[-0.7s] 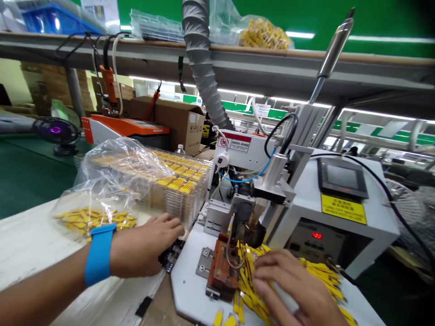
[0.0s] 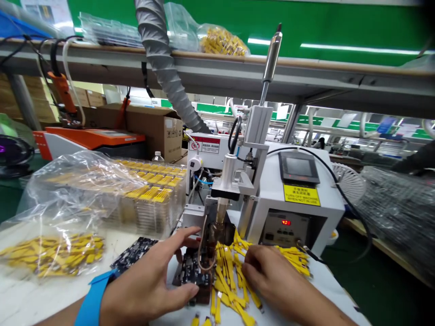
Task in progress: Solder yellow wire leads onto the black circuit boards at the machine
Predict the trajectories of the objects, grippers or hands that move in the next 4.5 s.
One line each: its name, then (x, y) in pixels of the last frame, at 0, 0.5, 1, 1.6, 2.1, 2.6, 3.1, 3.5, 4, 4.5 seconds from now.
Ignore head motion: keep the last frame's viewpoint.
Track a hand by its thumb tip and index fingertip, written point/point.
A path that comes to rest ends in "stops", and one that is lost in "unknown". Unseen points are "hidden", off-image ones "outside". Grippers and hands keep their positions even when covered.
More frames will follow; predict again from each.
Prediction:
black circuit board: (197, 270) (206, 271) (206, 271) (205, 273) (206, 272) (205, 272) (206, 273) (206, 271) (207, 272) (208, 262)
yellow wire lead: hidden (233, 247) (226, 254) (226, 255) (227, 255) (226, 255) (226, 255) (230, 263) (230, 263) hidden
yellow wire lead: hidden hidden hidden hidden hidden hidden hidden hidden (260, 267) (227, 256)
left hand: (188, 285)/(201, 232) (199, 288)/(209, 251) (200, 287)/(213, 256) (201, 287)/(213, 256) (200, 288)/(211, 256) (198, 287)/(209, 251) (199, 287)/(210, 251) (198, 285)/(207, 250) (196, 288)/(207, 255) (199, 273)/(209, 254)
right hand: (249, 263)/(248, 271) (246, 248)/(238, 253) (238, 266)/(220, 267) (238, 263)/(221, 266) (238, 263)/(222, 267) (238, 263)/(221, 266) (237, 264)/(220, 266) (293, 284)/(280, 292) (267, 274)/(265, 284) (231, 264)/(216, 264)

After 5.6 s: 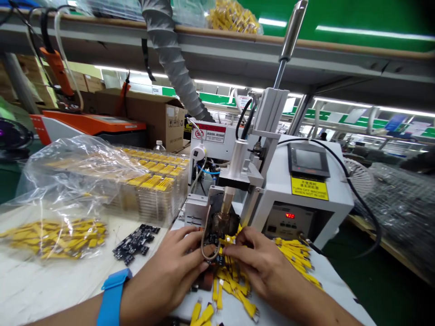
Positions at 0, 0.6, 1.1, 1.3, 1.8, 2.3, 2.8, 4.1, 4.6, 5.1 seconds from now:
left hand: (203, 261)/(222, 250) (201, 262)/(223, 253) (203, 261)/(225, 250) (202, 261)/(225, 250) (204, 259)/(224, 254) (206, 258)/(222, 251) (205, 258)/(221, 255) (200, 261)/(214, 240) stops

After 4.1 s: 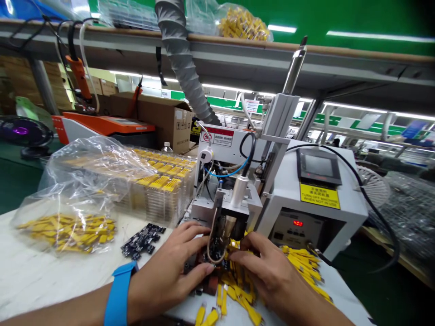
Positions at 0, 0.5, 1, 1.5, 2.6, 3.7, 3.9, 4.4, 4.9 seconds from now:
black circuit board: (215, 254) (214, 253) (216, 253) (215, 252) (215, 254) (216, 259) (216, 267) (215, 274) hidden
yellow wire lead: (235, 255) (234, 254) (235, 254) (234, 254) (234, 255) (233, 258) (232, 267) (232, 272) hidden
left hand: (206, 263)/(220, 243) (207, 264)/(217, 243) (207, 263)/(218, 243) (208, 261)/(218, 243) (206, 265)/(218, 242) (208, 274)/(218, 239) (207, 285)/(214, 238) (197, 267)/(198, 234) (135, 249)/(160, 232)
right hand: (245, 259)/(228, 258) (245, 261)/(227, 258) (246, 260)/(230, 258) (246, 259)/(229, 258) (247, 261)/(229, 259) (242, 261)/(229, 262) (244, 271)/(231, 274) (244, 277)/(237, 285) unknown

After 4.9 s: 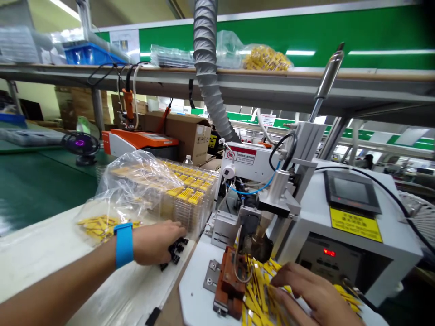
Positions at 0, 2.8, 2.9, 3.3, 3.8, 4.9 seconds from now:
black circuit board: (175, 249) (223, 274) (239, 274) (240, 284) stops
left hand: (166, 255)/(186, 242) (230, 277)/(229, 279) (232, 283)/(238, 259) (236, 300)/(248, 269) (233, 298)/(250, 270) (235, 296)/(245, 262)

